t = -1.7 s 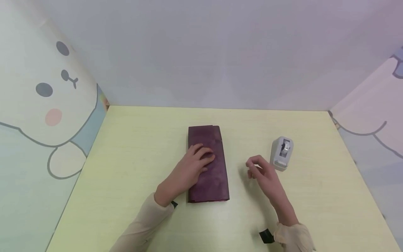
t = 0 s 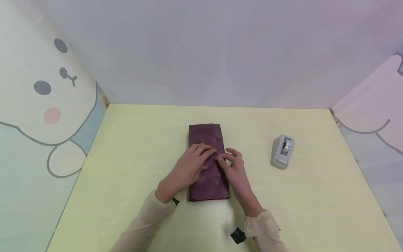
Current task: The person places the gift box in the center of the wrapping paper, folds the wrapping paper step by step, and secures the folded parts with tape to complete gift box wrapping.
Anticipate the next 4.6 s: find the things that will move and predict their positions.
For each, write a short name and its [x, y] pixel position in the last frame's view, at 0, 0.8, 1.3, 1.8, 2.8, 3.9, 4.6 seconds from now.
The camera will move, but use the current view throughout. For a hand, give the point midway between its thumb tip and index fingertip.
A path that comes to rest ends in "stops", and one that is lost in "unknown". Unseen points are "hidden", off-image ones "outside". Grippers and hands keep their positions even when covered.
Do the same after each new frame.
right hand: [217, 159] [218, 159] [219, 160] [221, 169] [225, 171] [225, 174] [225, 170]

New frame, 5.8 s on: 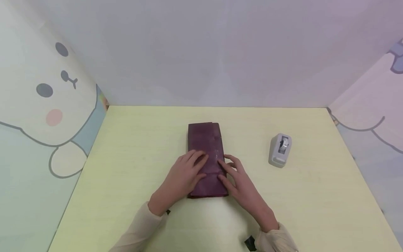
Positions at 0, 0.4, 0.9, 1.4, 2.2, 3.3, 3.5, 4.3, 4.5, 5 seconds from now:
gift box in purple wrapping paper: [207, 160] [212, 150] [212, 149] stops
piece of clear tape: [217, 154] [221, 145] hidden hidden hidden hidden hidden hidden hidden hidden
left hand: [207, 167] [212, 158] [213, 161] [212, 160] [210, 157] [208, 157] [209, 159] [194, 175] [192, 177] [195, 186]
right hand: [219, 170] [224, 162] [222, 162] [224, 161] stops

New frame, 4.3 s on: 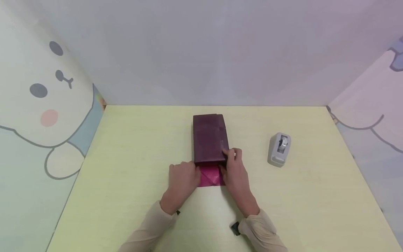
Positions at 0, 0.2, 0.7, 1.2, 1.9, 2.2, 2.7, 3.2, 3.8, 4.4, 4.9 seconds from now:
left hand: [192, 175] [190, 178] [194, 187] [209, 161] [210, 157] [210, 157] [209, 157] [209, 156] [209, 157] [209, 157] [200, 164]
right hand: [224, 159] [223, 159] [224, 159] [224, 159] [231, 161] [231, 162] [231, 175] [231, 181] [226, 194] [192, 209] [175, 216]

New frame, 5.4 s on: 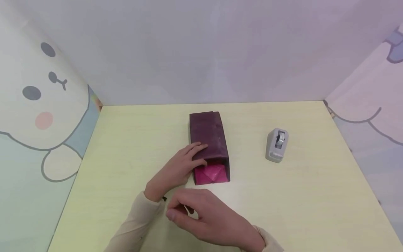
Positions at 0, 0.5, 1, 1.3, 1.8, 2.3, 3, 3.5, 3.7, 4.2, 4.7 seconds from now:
left hand: [199, 166] [198, 166] [197, 167] [196, 167] [196, 165] [198, 167] [203, 166] [206, 169] stops
right hand: [171, 220] [179, 215] [194, 193] [207, 186] [230, 176] [228, 177] [217, 169] [215, 172] [217, 171] [220, 178] [214, 185]

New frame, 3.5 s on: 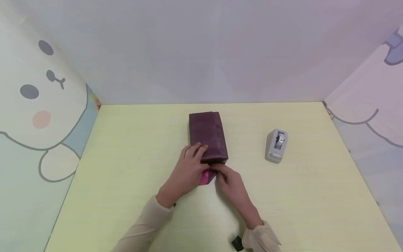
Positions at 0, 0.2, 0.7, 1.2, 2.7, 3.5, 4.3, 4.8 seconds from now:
left hand: [206, 169] [206, 169] [208, 169] [206, 170] [200, 161] [208, 159] [210, 155] [212, 161]
right hand: [215, 172] [216, 172] [220, 178] [214, 186] [218, 160] stops

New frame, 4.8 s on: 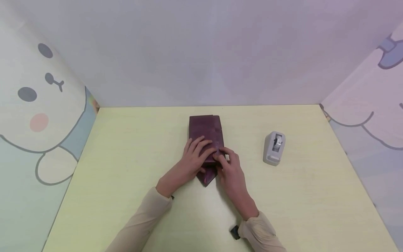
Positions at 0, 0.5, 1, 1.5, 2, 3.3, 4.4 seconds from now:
right hand: [216, 164] [216, 164] [216, 164] [217, 164] [218, 175] [211, 183] [210, 178]

